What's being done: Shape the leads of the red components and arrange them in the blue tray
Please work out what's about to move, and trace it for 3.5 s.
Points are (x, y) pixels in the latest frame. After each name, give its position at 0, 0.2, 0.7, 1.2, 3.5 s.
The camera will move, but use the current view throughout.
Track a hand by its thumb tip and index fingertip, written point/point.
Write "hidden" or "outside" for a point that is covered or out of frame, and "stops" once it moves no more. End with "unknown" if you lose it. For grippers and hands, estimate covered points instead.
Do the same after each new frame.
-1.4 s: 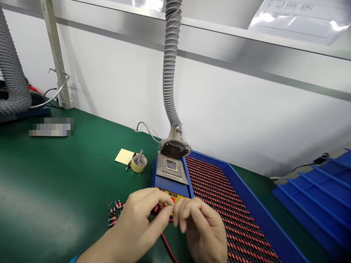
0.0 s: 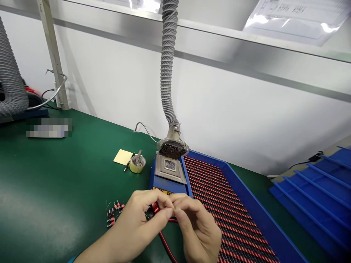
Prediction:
red and black coil component: (153, 210) (151, 206) (161, 192) (148, 198) hidden
left hand: (170, 206)/(170, 221) (167, 202)/(168, 216) (169, 199)/(169, 175) (145, 169)/(144, 175) unknown
right hand: (179, 206)/(175, 212) (193, 199)/(189, 207) (166, 194)/(163, 184) (152, 198)/(151, 194) (169, 154)/(170, 155)

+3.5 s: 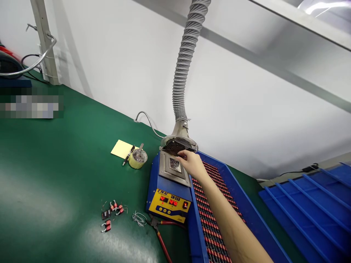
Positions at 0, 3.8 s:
right hand: (177, 153)/(178, 154) (264, 225)/(232, 250)

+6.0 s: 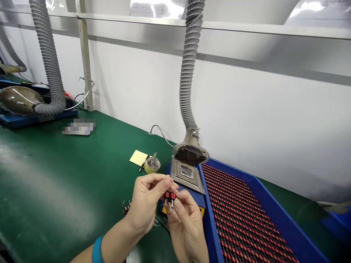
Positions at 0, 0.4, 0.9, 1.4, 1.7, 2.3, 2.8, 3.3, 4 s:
red and black coil component: (170, 197) (180, 193) (179, 214) (177, 210) (177, 211) (167, 201) (165, 200) (165, 205) hidden
left hand: (171, 174)/(172, 180) (187, 203)/(188, 176) (194, 237)/(197, 199) (189, 228)/(194, 192) (187, 227)/(197, 192) (184, 200)/(185, 206) (184, 200)/(181, 211) (182, 203)/(182, 215) (180, 208)/(184, 219)
right hand: (175, 198)/(177, 198) (188, 195)/(187, 190) (190, 205)/(184, 215) (187, 203)/(182, 204) (187, 201)/(186, 210) (185, 202)/(183, 205) (182, 201)/(182, 207) (187, 211)/(181, 204) (192, 201)/(191, 228)

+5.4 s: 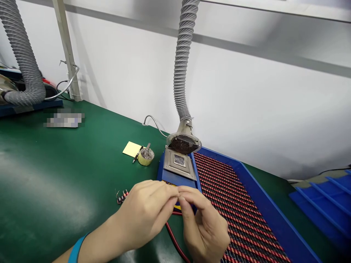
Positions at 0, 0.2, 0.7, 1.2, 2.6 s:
red and black coil component: hidden hidden (161, 204) hidden (160, 193)
left hand: (173, 195)/(178, 204) (174, 197)/(178, 210) (176, 197)/(181, 207) (175, 196)/(180, 207) (170, 181)/(170, 182)
right hand: (182, 199)/(177, 198) (189, 191)/(189, 222) (182, 199)/(178, 201) (183, 198)/(177, 201) (165, 185)/(165, 184)

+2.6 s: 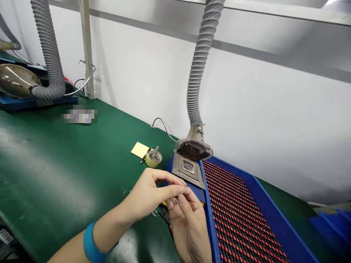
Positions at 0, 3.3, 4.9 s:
red and black coil component: (174, 199) (280, 250) outside
right hand: (180, 191)/(178, 190) (293, 250)/(282, 233) outside

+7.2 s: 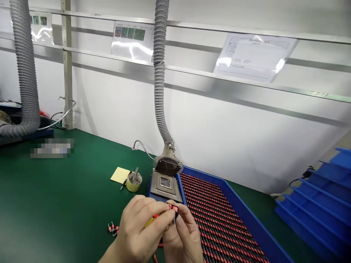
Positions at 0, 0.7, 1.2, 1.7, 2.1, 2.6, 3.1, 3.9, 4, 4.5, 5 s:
red and black coil component: (172, 210) (149, 209) (147, 211) (157, 205) (149, 206) (156, 209) (157, 222) (156, 222) (155, 222) (156, 220) (147, 211)
left hand: (166, 218)/(174, 212) (142, 188)/(143, 189) (157, 195)/(155, 201) (160, 199)/(163, 194) (134, 177)/(136, 182) (168, 220)/(168, 192) (167, 239)/(168, 195) (163, 236)/(169, 198) (163, 236)/(169, 198) (164, 234)/(171, 196) (161, 211)/(164, 215)
right hand: (177, 215)/(179, 206) (154, 207)/(153, 206) (154, 209)/(155, 203) (160, 208)/(164, 202) (154, 206)/(156, 201) (173, 212)/(166, 203) (187, 204)/(182, 210) (163, 209)/(162, 216) (163, 209)/(161, 217) (164, 209)/(163, 219) (164, 212)/(162, 215)

